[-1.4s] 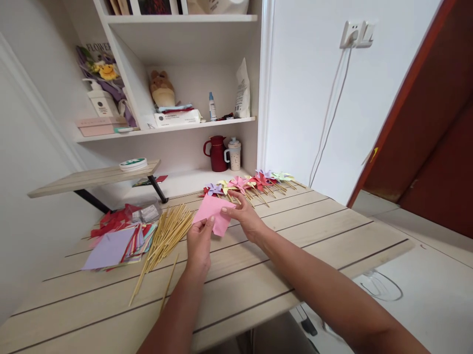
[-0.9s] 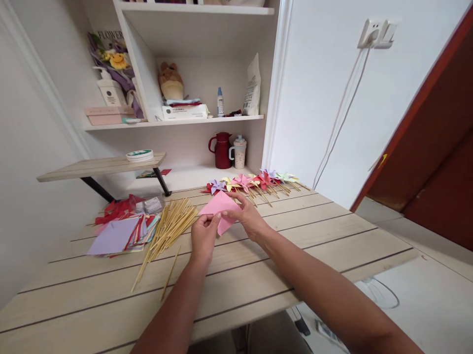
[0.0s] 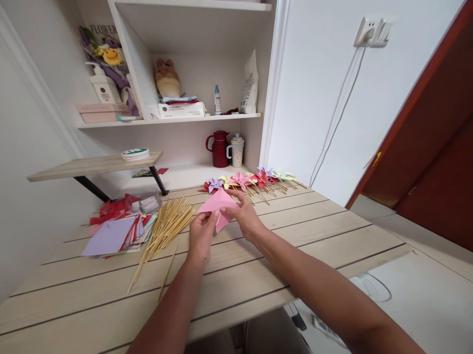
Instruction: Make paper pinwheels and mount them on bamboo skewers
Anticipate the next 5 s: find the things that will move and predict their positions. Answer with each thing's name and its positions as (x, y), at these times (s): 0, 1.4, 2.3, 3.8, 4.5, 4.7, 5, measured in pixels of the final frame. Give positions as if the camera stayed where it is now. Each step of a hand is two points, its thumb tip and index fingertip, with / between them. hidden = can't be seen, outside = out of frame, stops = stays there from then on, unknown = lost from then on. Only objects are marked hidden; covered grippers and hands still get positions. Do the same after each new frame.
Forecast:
pink paper pinwheel: (220, 206) (205, 205) (209, 203) (204, 207) (210, 203) stops
left hand: (220, 211)/(219, 210) (207, 210)/(205, 211) (211, 209)/(207, 211) (204, 211)/(200, 212) (213, 210)/(209, 212) stops
right hand: (220, 210)/(226, 192) (210, 220)/(212, 220) (214, 213)/(221, 217) (210, 222)/(210, 225) (215, 212)/(219, 217) stops

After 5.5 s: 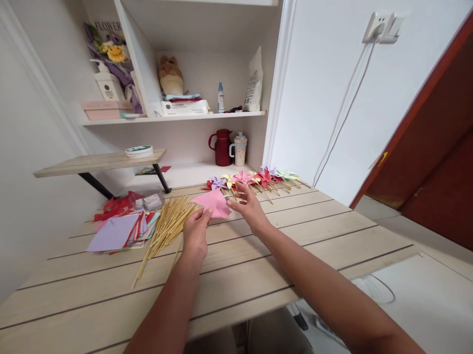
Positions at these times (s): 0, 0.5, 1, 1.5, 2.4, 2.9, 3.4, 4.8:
pink paper pinwheel: (212, 205) (226, 208) (233, 200) (226, 204) (218, 207) (208, 206) (212, 204) (216, 204)
left hand: (215, 208)/(211, 210) (227, 214)/(224, 213) (209, 202)/(208, 200) (226, 209)/(223, 206) (215, 207)/(211, 208) (207, 205)/(204, 207) (212, 206)/(208, 211) (217, 207)/(215, 211)
right hand: (227, 202)/(235, 184) (226, 215)/(227, 213) (229, 199)/(230, 199) (221, 205)/(224, 204) (234, 196)/(232, 196) (218, 222)/(212, 214) (220, 211)/(221, 215) (221, 211)/(223, 214)

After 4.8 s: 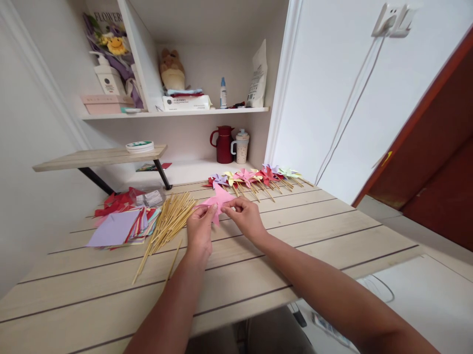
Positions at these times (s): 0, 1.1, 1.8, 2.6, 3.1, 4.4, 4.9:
left hand: (219, 204)/(216, 208) (207, 200)/(204, 201) (212, 202)/(209, 203) (220, 205)/(215, 207) (221, 204)/(218, 206) (218, 210)/(225, 210) (221, 208)/(221, 209)
right hand: (222, 208)/(225, 211) (223, 216)/(215, 209) (219, 214)/(218, 213) (221, 209)/(224, 213) (221, 207)/(226, 215) (225, 209)/(224, 203) (226, 209)/(227, 211)

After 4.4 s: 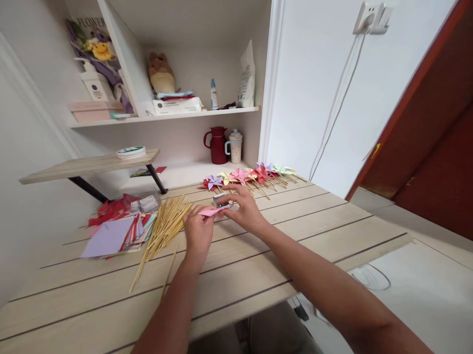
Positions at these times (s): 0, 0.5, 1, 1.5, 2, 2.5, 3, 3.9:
pink paper pinwheel: (213, 210) (215, 211) (222, 199) (218, 206) (209, 207) (203, 206) (204, 205) (210, 205)
left hand: (213, 213)/(220, 211) (216, 210)/(217, 211) (213, 203)/(214, 203) (220, 207)/(218, 205) (212, 206)/(209, 207) (204, 205)/(201, 208) (205, 205)/(202, 206) (213, 207)/(211, 210)
right hand: (221, 211)/(219, 205) (221, 211)/(222, 212) (224, 200)/(230, 205) (218, 208)/(224, 209) (222, 202)/(222, 200) (226, 208)/(217, 206) (218, 214)/(211, 211) (217, 208)/(218, 212)

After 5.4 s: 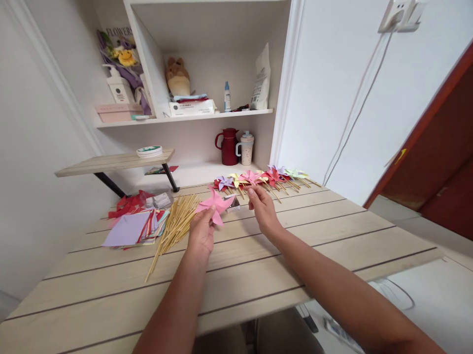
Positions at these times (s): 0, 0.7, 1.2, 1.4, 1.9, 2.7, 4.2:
pink paper pinwheel: (216, 206) (223, 207) (222, 208) (222, 208) (199, 201) (200, 206) (204, 207)
left hand: (219, 205)/(213, 210) (224, 208)/(221, 212) (224, 207)/(221, 212) (224, 208)/(221, 213) (200, 202)/(197, 207) (202, 208)/(200, 212) (205, 209)/(203, 211)
right hand: (249, 189)/(244, 190) (227, 217)/(233, 187) (237, 204)/(238, 192) (242, 197)/(242, 191) (247, 192)/(243, 194) (234, 202)/(232, 204) (232, 204)/(235, 204)

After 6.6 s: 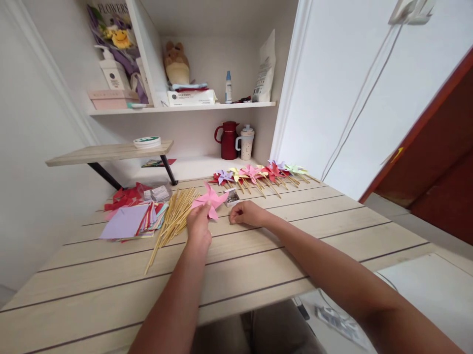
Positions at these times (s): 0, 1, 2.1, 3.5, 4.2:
pink paper pinwheel: (211, 201) (228, 200) (230, 196) (217, 196) (209, 195)
left hand: (214, 200)/(208, 206) (231, 202)/(228, 205) (238, 201)/(229, 194) (217, 200)/(212, 201) (211, 198)/(206, 200)
right hand: (234, 223)/(232, 224) (231, 208)/(234, 200) (233, 202)/(236, 204) (238, 195)/(241, 194) (234, 223)/(232, 225)

